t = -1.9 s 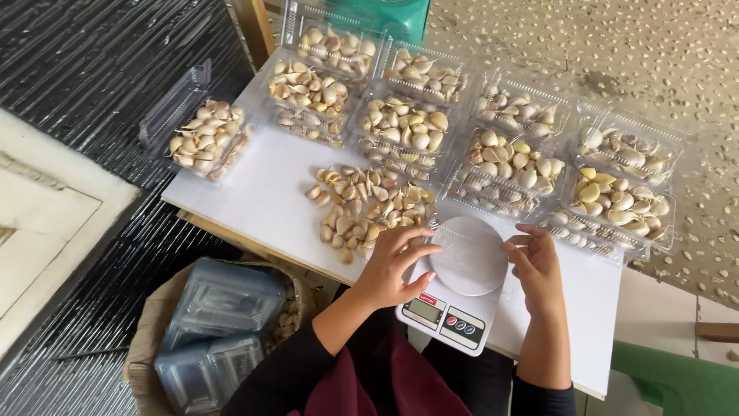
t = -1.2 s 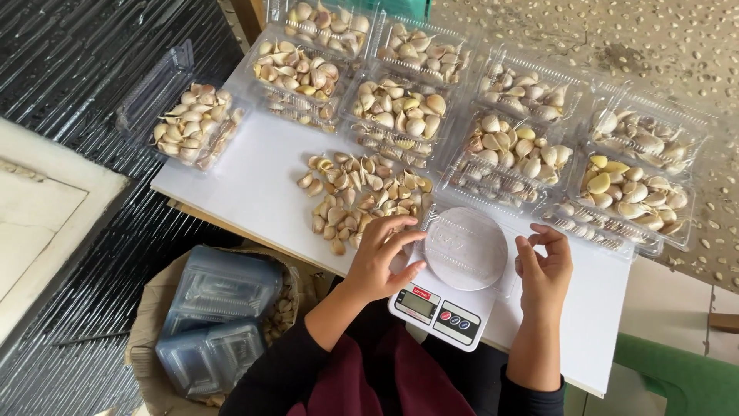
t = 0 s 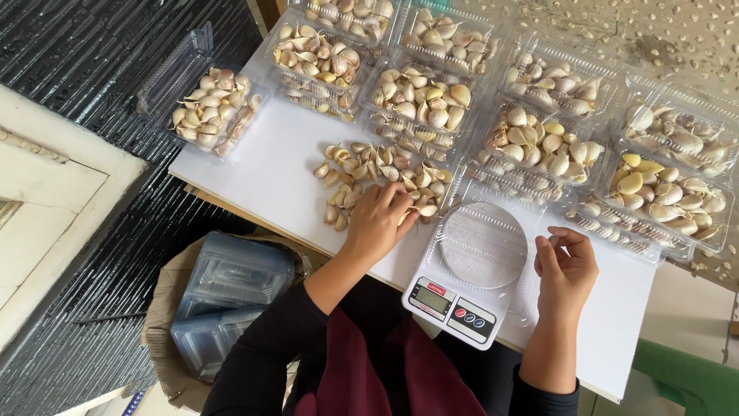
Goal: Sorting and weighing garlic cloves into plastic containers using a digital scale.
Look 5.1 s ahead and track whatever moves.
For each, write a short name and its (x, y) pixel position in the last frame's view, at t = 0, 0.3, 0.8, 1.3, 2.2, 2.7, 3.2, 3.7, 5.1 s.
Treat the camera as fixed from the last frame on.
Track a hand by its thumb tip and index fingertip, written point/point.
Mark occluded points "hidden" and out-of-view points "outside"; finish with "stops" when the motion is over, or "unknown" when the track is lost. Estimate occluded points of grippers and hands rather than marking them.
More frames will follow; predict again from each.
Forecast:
handful of garlic cloves: (396, 200) (392, 192) (461, 232) (457, 226) (476, 237) (466, 235) (473, 237) (473, 234) (478, 261)
left hand: (416, 214)/(406, 207) (410, 194)/(403, 195) (475, 242)/(475, 241) (473, 239)/(469, 232) (496, 270)/(484, 244) (473, 245)/(491, 233) (494, 242)/(487, 236) (473, 242)/(497, 237) (472, 192)/(490, 206)

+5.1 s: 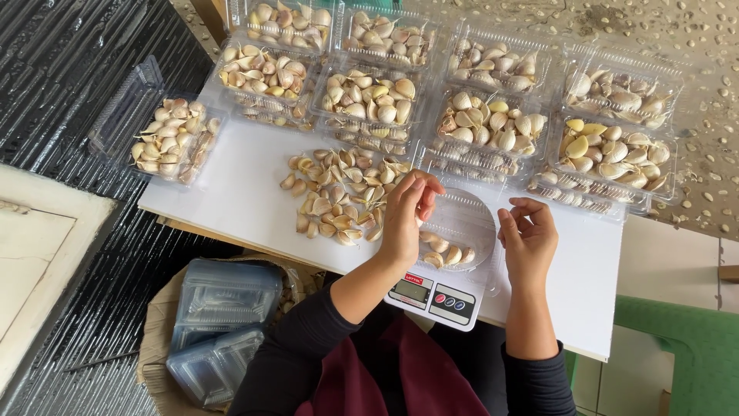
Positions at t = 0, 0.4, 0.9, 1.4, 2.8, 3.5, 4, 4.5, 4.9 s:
handful of garlic cloves: hidden hidden (318, 180) (318, 180) (305, 187) (317, 183) (329, 162) (486, 204) (487, 208)
left hand: (420, 180)/(440, 190) (462, 213)/(479, 197) (350, 208)/(329, 174) (289, 212)/(278, 180) (241, 203)/(262, 181) (259, 194)/(277, 172) (283, 201)/(289, 172) (389, 198)/(395, 179) (408, 164)/(422, 158)
right hand: (504, 211)/(511, 206) (503, 212)/(509, 206) (509, 213)/(515, 207) (519, 209)/(545, 199) (305, 212)/(305, 193) (322, 194)/(314, 191) (320, 172)/(310, 163) (470, 217)/(467, 220) (475, 221)/(473, 216)

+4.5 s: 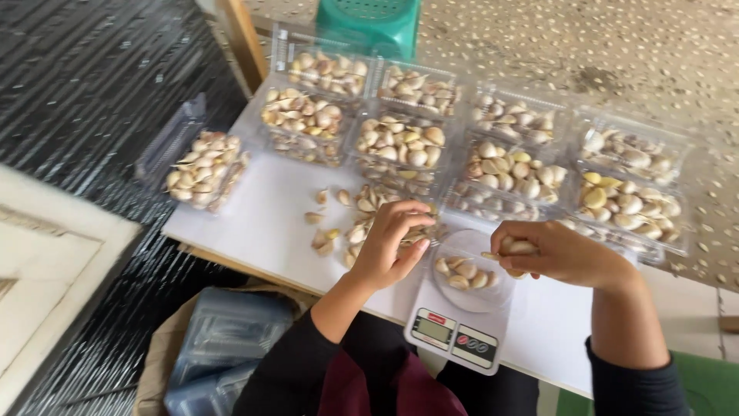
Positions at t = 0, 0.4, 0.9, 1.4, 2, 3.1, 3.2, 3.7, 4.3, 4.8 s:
handful of garlic cloves: (516, 250) (514, 253) (508, 245) (515, 245) (516, 243) (517, 237) (518, 238) (515, 243) (509, 243) (496, 239)
left hand: (426, 240)/(431, 222) (442, 208)/(454, 202) (444, 211)/(458, 207) (441, 210)/(456, 209) (438, 210)/(452, 208) (437, 211)/(451, 211) (435, 210)/(450, 210) (436, 211)/(451, 213) stops
right hand: (501, 262)/(496, 264) (502, 265)/(500, 260) (504, 257)/(495, 252) (510, 257)/(506, 257) (508, 255)/(507, 255) (510, 247)/(508, 252) (512, 247)/(511, 251) (513, 251)/(507, 255) (505, 253)/(504, 254) (484, 250)/(492, 251)

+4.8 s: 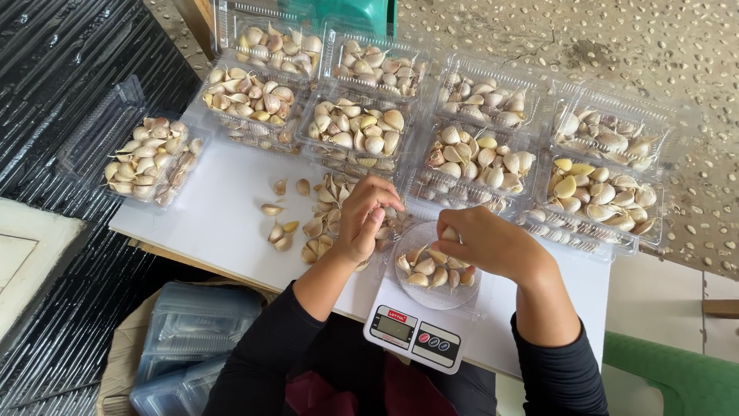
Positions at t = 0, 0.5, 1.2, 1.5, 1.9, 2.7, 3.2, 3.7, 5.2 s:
handful of garlic cloves: (453, 236) (432, 224) (436, 219) (435, 217) (451, 218) (447, 232) (447, 228) (439, 268) (439, 268)
left hand: (380, 211)/(401, 213) (378, 210)/(399, 212) (375, 210)/(397, 212) (375, 210)/(397, 212) (374, 210)/(396, 212) (375, 210)/(397, 214) (376, 210)/(397, 213) (375, 209)/(398, 212) (229, 196)/(267, 187)
right hand: (440, 247)/(449, 248) (410, 228)/(426, 232) (415, 223)/(425, 226) (414, 222)/(424, 228) (437, 221)/(433, 221) (430, 249)/(427, 240) (441, 238)/(433, 227) (429, 244)/(426, 237) (354, 271)/(310, 215)

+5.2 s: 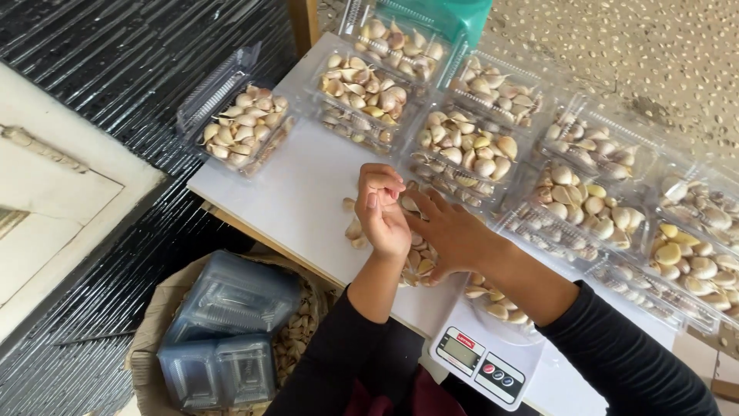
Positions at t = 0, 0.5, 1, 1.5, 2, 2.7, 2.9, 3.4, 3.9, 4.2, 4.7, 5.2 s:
handful of garlic cloves: (420, 222) (417, 217) (416, 218) (414, 217) (420, 210) (502, 229) (540, 265) (517, 287) (543, 283) (533, 291) (523, 288) (505, 284)
left hand: (369, 194)/(401, 192) (362, 189)/(393, 191) (367, 188)/(396, 192) (369, 189)/(397, 194) (374, 188)/(402, 193) (443, 204)/(458, 212) (487, 234)/(489, 236) (508, 247)/(506, 250) stops
right hand: (432, 286)/(399, 221) (411, 259)/(396, 217) (417, 262)/(403, 223) (416, 220)/(421, 225) (418, 229)/(405, 218) (487, 237)/(486, 235) (522, 270)/(523, 276) (500, 291)/(504, 292) (534, 292)/(528, 281) (526, 308)/(521, 292) (515, 306)/(511, 293) (501, 297)/(488, 287)

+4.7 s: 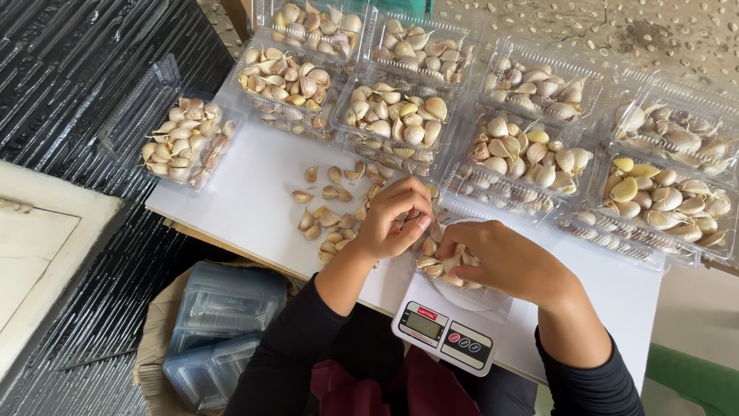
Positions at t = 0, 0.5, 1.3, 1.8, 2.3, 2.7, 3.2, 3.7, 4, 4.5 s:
handful of garlic cloves: (463, 254) (444, 253) (464, 255) (472, 245) (453, 254) stops
left hand: (428, 219)/(429, 223) (429, 218)/(432, 221) (428, 219)/(429, 225) (428, 219)/(429, 224) (428, 219)/(429, 224) (413, 209)/(420, 217) (369, 201)/(381, 199) (404, 278)/(404, 211) (404, 241)/(408, 213) (392, 221)/(387, 216)
right hand: (452, 274)/(449, 261) (433, 267)/(424, 258) (457, 267)/(456, 271) (472, 261)/(464, 249) (459, 253)/(445, 242) (438, 253)/(425, 250) (455, 249)/(449, 237) (449, 249)/(443, 234) stops

